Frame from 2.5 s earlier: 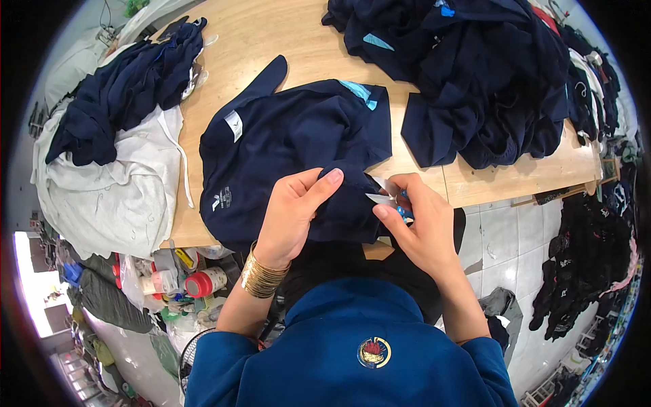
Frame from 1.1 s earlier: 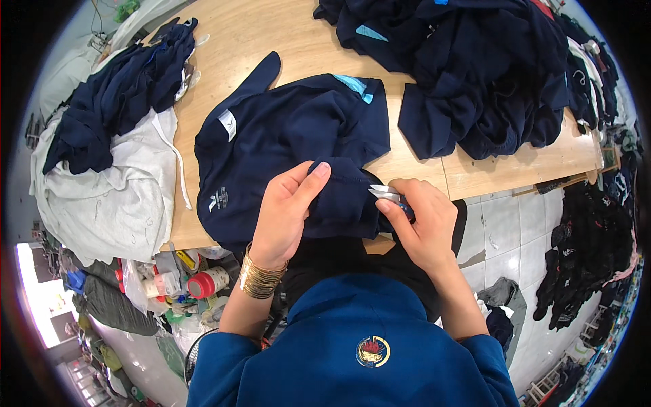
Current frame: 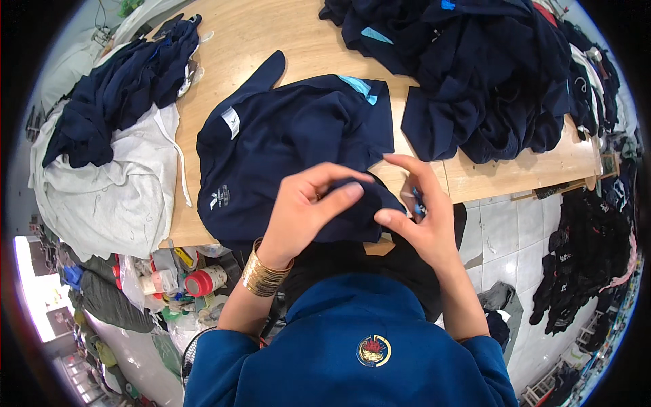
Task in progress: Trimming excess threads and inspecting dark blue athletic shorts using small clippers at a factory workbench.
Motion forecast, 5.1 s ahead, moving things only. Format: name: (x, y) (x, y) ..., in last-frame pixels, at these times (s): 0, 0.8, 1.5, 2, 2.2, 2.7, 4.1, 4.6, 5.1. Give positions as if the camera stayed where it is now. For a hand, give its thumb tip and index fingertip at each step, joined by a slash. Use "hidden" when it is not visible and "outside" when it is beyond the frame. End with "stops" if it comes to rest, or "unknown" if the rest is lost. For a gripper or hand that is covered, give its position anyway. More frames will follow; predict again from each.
navy shorts with light blue stripe: (290, 155) (307, 162) (306, 148) (347, 195) (343, 204) (317, 153) (273, 174) (270, 173) (271, 179)
blue thread clippers: (417, 206) (431, 121) (440, 128) (440, 128) (440, 128) (440, 128) (360, 214) (332, 215) (402, 178)
left hand: (358, 193)/(365, 181) (217, 189)/(208, 181) (372, 152)/(380, 146) (297, 133)/(323, 146) (281, 132)/(305, 129) (262, 171)/(286, 168) (283, 217)/(295, 207) (289, 220)/(298, 210) (287, 212)/(300, 201)
right hand: (380, 203)/(391, 183) (435, 133)/(439, 112) (367, 71)/(374, 66) (330, 102)/(333, 88) (325, 133)/(329, 115) (336, 200)/(340, 189) (343, 229)/(348, 193) (326, 228)/(338, 206) (375, 194)/(378, 187)

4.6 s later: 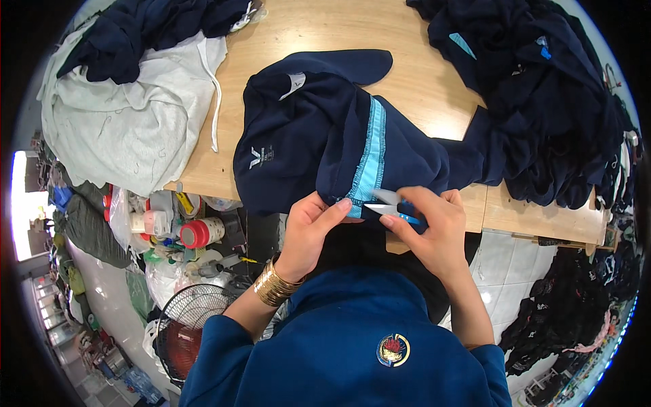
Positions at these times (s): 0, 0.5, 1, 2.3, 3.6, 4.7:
blue thread clippers: (397, 210) (478, 197) (472, 220) (442, 212) (416, 207) (419, 206)
left hand: (344, 201)/(354, 191) (343, 191)/(357, 183) (368, 189)/(379, 180) (355, 198)/(366, 183) (354, 199)/(363, 187) (364, 205)/(370, 187)
right hand: (384, 221)/(401, 201) (439, 200)/(445, 194) (452, 208)/(449, 205) (418, 217)/(436, 195) (403, 214)/(420, 199) (404, 210)/(422, 198)

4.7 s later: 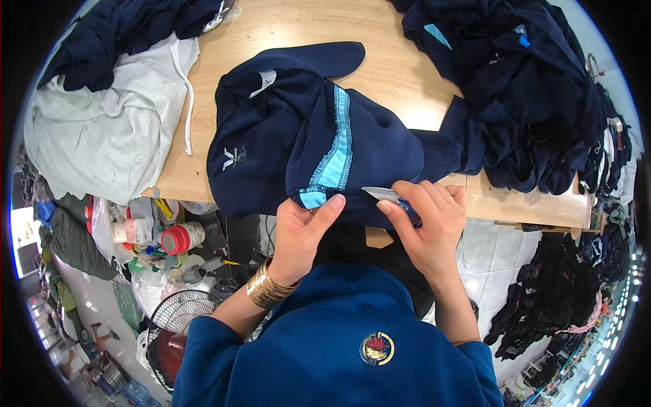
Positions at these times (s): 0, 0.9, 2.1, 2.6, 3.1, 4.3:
blue thread clippers: (395, 199) (421, 182) (441, 185) (465, 196) (397, 191) (392, 205)
left hand: (337, 201)/(343, 182) (334, 197)/(342, 180) (338, 200)/(348, 183) (289, 178)/(317, 169) (326, 189)/(348, 188) (324, 188)/(352, 195)
right hand: (379, 204)/(398, 191) (399, 195)/(413, 176) (407, 181)/(404, 178) (439, 180)/(434, 177) (381, 198)/(398, 182) (381, 212)/(402, 199)

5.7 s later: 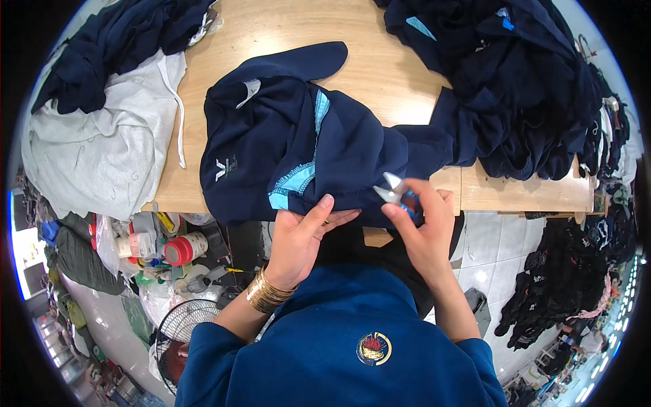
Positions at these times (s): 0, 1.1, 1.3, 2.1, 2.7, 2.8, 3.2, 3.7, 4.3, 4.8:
navy shorts with light blue stripe: (307, 148) (311, 151) (313, 150) (332, 176) (323, 162) (321, 162) (322, 163) (322, 168) (323, 157) (320, 153)
blue thread clippers: (400, 195) (399, 199) (407, 196) (443, 149) (463, 156) (464, 156) (472, 157) (483, 158) (481, 143) (440, 103)
left hand: (328, 196)/(346, 185) (328, 198)/(340, 181) (327, 195)/(345, 185) (344, 163)/(344, 156) (295, 144)/(309, 143) (295, 147)/(309, 144) (305, 155)/(317, 149) (308, 165)/(324, 145) (293, 170)/(317, 138) (230, 149)/(221, 132)
right hand: (384, 205)/(403, 188) (385, 202)/(400, 197) (382, 206)/(398, 187) (405, 159)/(402, 167) (423, 164)/(421, 162) (425, 163)/(423, 161) (434, 164)/(431, 159) (446, 162)/(442, 159) (453, 142)/(452, 140) (439, 112)/(444, 97)

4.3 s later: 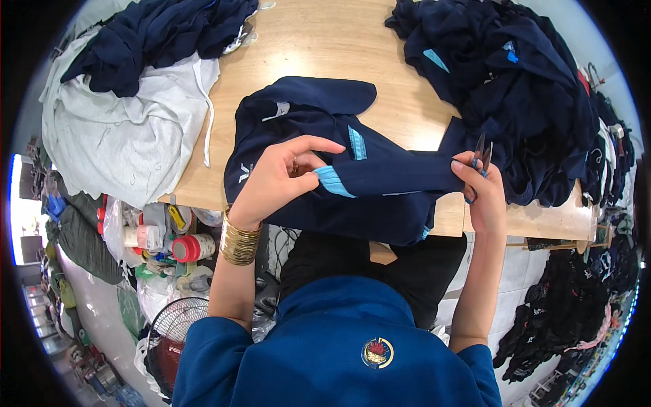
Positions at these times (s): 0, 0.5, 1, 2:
navy shorts with light blue stripe: (341, 168) (336, 168) (328, 166) (361, 203)
blue thread clippers: (479, 163) (447, 131) stops
left hand: (313, 177)/(337, 151) (254, 155)/(248, 138) (282, 169)/(281, 158) (310, 184)/(321, 177)
right hand: (455, 162)/(454, 161) (447, 140)/(452, 125) (361, 147)/(357, 132) (358, 296)/(338, 277)

